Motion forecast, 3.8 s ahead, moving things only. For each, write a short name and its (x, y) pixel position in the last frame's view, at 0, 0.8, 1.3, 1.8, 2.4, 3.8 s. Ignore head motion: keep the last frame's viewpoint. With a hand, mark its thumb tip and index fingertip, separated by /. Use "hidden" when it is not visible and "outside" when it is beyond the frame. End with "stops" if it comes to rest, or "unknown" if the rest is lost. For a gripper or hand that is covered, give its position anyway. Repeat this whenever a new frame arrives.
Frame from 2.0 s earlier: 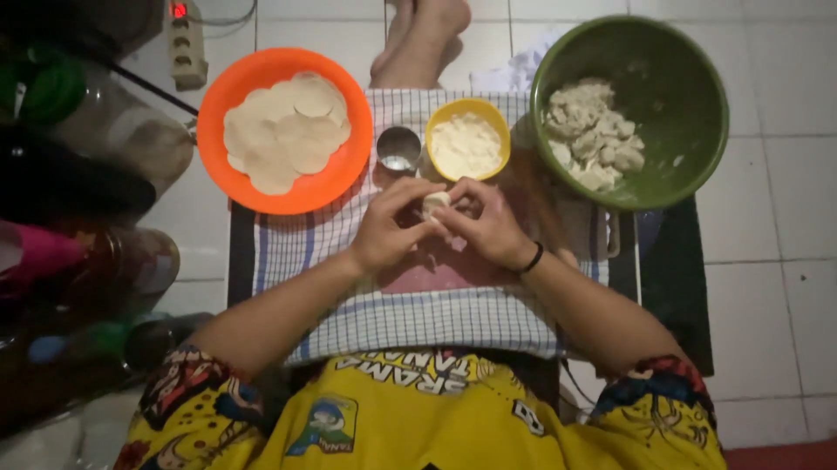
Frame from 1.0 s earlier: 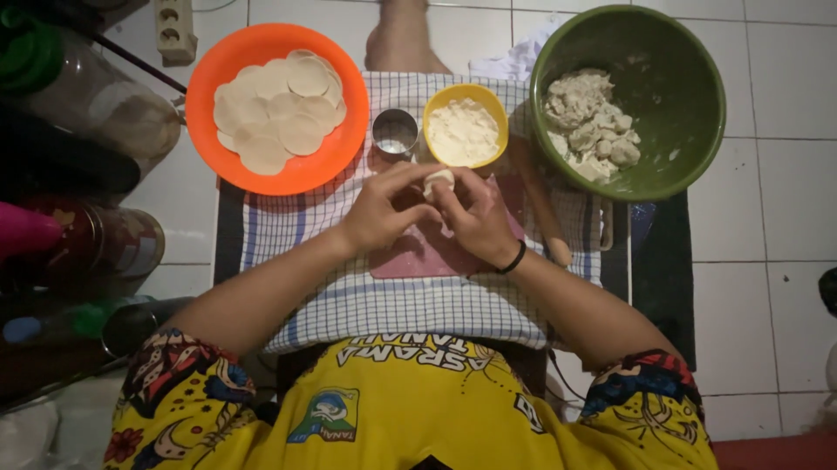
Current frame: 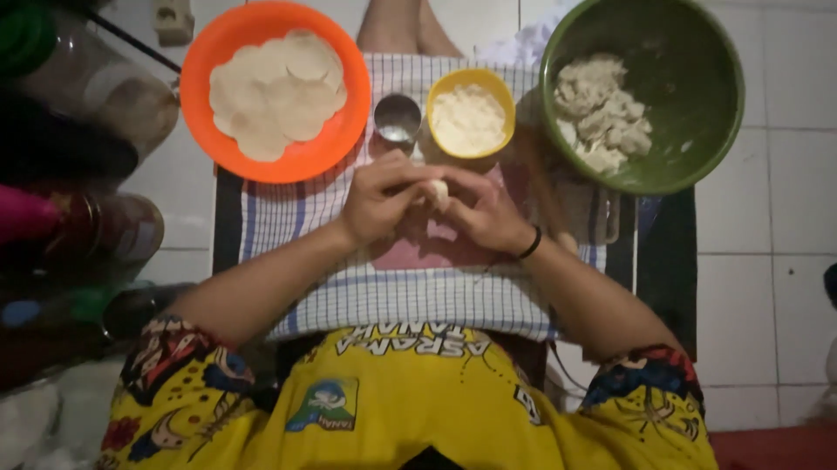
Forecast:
small piece of white dough: (437, 192) (435, 184) (438, 189) (427, 189) (439, 191) (413, 194)
left hand: (434, 187)/(442, 172) (414, 147)/(436, 137) (417, 158)/(440, 153) (413, 155)/(439, 150) (419, 155)/(443, 159) (500, 64)/(553, 40)
right hand: (433, 199)/(423, 173) (427, 195)/(417, 177) (428, 196)/(419, 197) (420, 212)/(414, 182) (429, 194)/(419, 198) (416, 207)/(399, 182)

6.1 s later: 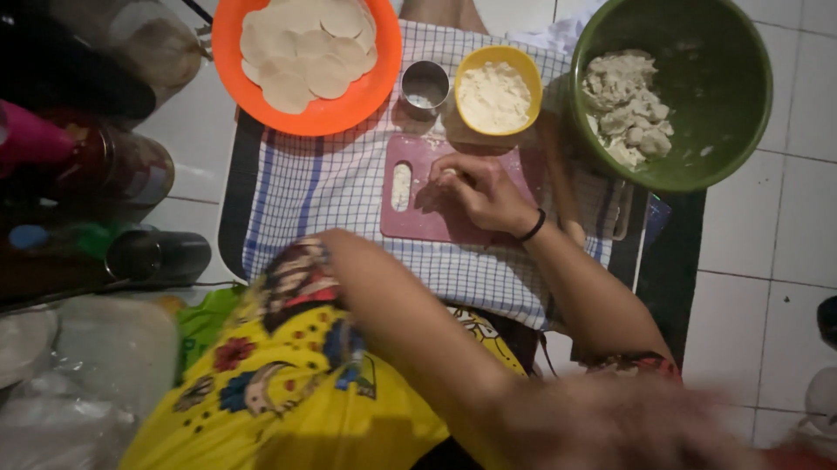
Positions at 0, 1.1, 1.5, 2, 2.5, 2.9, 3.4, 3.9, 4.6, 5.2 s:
small piece of white dough: (449, 174) (454, 172) (460, 171) (458, 155) (453, 170) (445, 184) (458, 171) (449, 164) (444, 170) (451, 179)
left hand: (604, 459)/(718, 397) (462, 122)/(456, 149) (460, 126)/(453, 158) (454, 135)/(460, 124) (440, 113)/(461, 119) (445, 119)/(465, 133) (443, 117)/(466, 133) (447, 118)/(467, 139) (445, 122)/(467, 141) (441, 117)/(464, 138)
right hand: (447, 182)/(436, 182) (453, 177)/(438, 176) (447, 177)/(437, 162) (455, 168)/(439, 140) (442, 188)/(438, 154) (443, 183)/(439, 173) (438, 200)/(439, 175) (445, 173)/(427, 161) (449, 175)/(437, 177) (450, 173)/(439, 184)

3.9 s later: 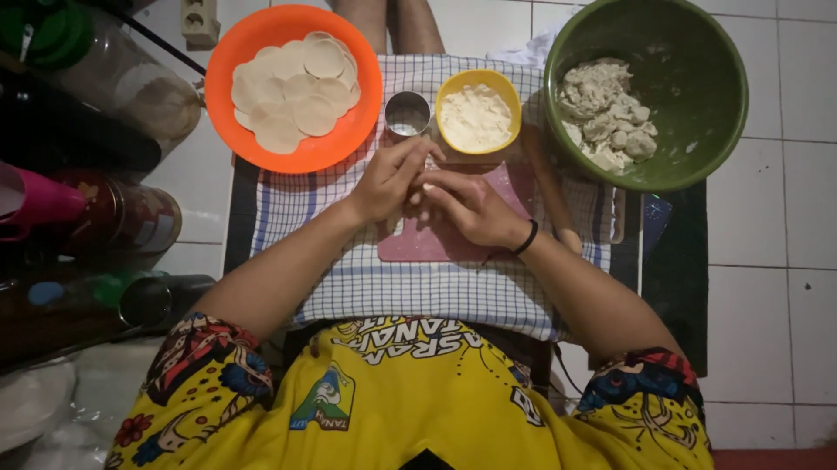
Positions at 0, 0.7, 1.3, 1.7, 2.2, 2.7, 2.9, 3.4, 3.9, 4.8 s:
small piece of white dough: (428, 188) (425, 194) (432, 202) (427, 202) (426, 199) (431, 199) (427, 191) (431, 201) stops
right hand: (425, 197)/(406, 187) (429, 198)/(418, 202) (430, 196)/(421, 208) (423, 208)/(408, 190) (422, 212)/(412, 195) (427, 199)/(415, 198) (419, 213)/(407, 184) (424, 205)/(415, 205) (429, 202)/(416, 211) (422, 209)/(413, 212)

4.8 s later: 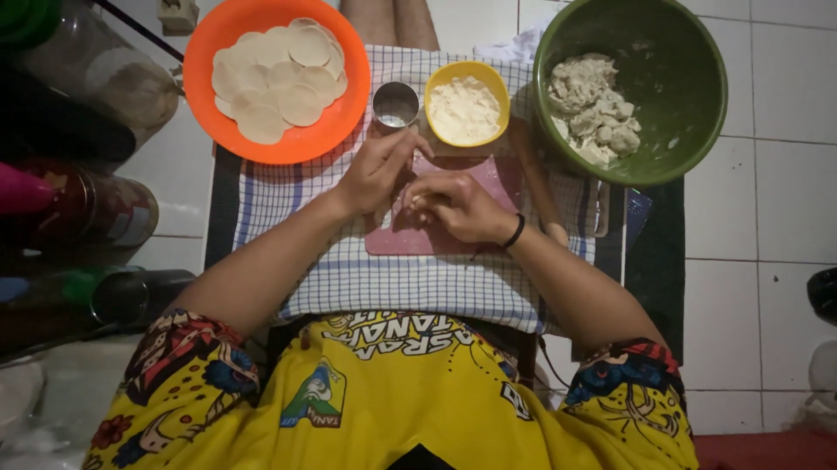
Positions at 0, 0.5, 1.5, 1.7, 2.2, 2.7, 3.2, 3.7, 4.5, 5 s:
small piece of white dough: (418, 201) (408, 188) (410, 188) (408, 191) (417, 198) (411, 190) (427, 196) (428, 179) (430, 167) (427, 172)
left hand: (408, 138)/(432, 156) (404, 133)/(431, 154) (406, 137)/(431, 156) (402, 136)/(427, 156) (402, 134)/(429, 154) (405, 138)/(430, 156) (404, 137)/(430, 157) (415, 152)/(433, 152) (437, 174)/(446, 147) (432, 166)/(447, 147)
right hand: (413, 204)/(404, 207) (419, 208)/(398, 178) (417, 208)/(398, 180) (418, 199)/(398, 182) (415, 203)/(405, 204) (409, 220)/(398, 182) (412, 206)/(413, 209) (426, 184)/(412, 188) (424, 172)/(413, 165) (422, 182)/(414, 166)

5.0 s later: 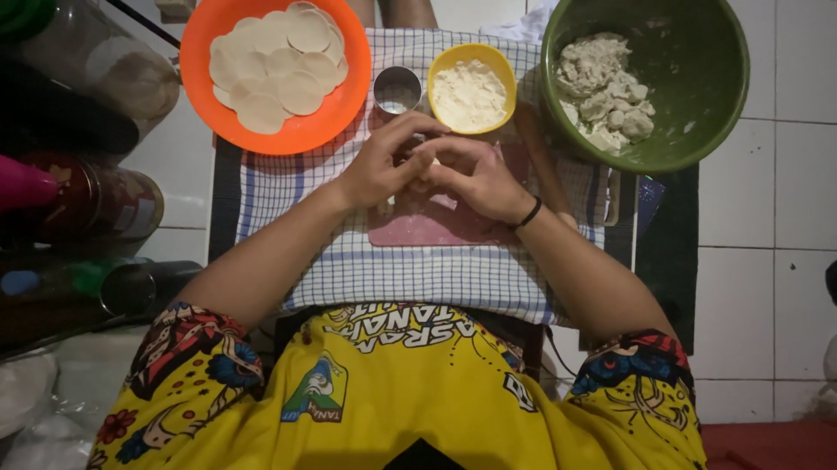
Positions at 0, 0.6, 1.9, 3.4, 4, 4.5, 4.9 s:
left hand: (435, 156)/(450, 136) (438, 153)/(449, 136) (420, 140)/(441, 134) (415, 135)/(434, 130) stops
right hand: (425, 172)/(416, 156) (427, 171)/(412, 153) (426, 179)/(416, 140) (417, 179)/(407, 171) (422, 166)/(415, 158) (420, 164)/(407, 157) (422, 161)/(415, 156)

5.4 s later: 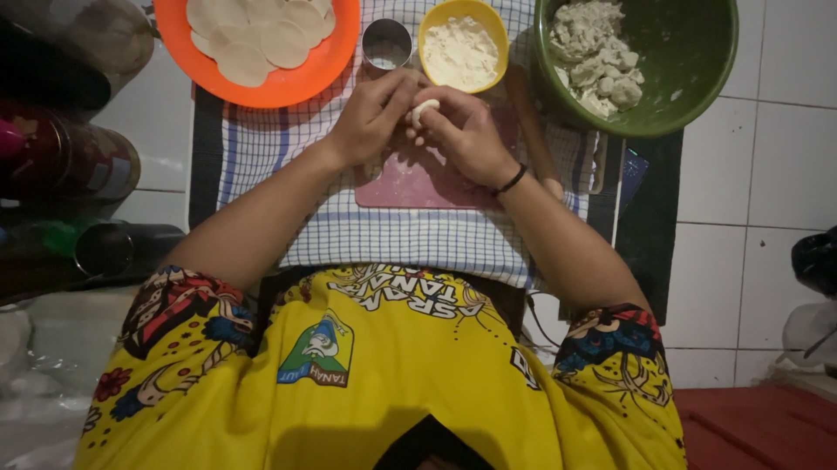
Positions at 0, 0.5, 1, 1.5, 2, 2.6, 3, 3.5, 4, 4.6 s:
small piece of white dough: (424, 111) (421, 117) (412, 115) (419, 122) (406, 119) (413, 126) (406, 129) (414, 128) stops
right hand: (423, 116)/(412, 105) (414, 128)/(405, 115) (410, 145)/(403, 98) (410, 132)/(405, 124) (411, 141)/(400, 104) (407, 139)/(398, 128) (415, 137)/(400, 112) (410, 127)/(400, 125) (417, 125)/(403, 115) (412, 145)/(406, 131)

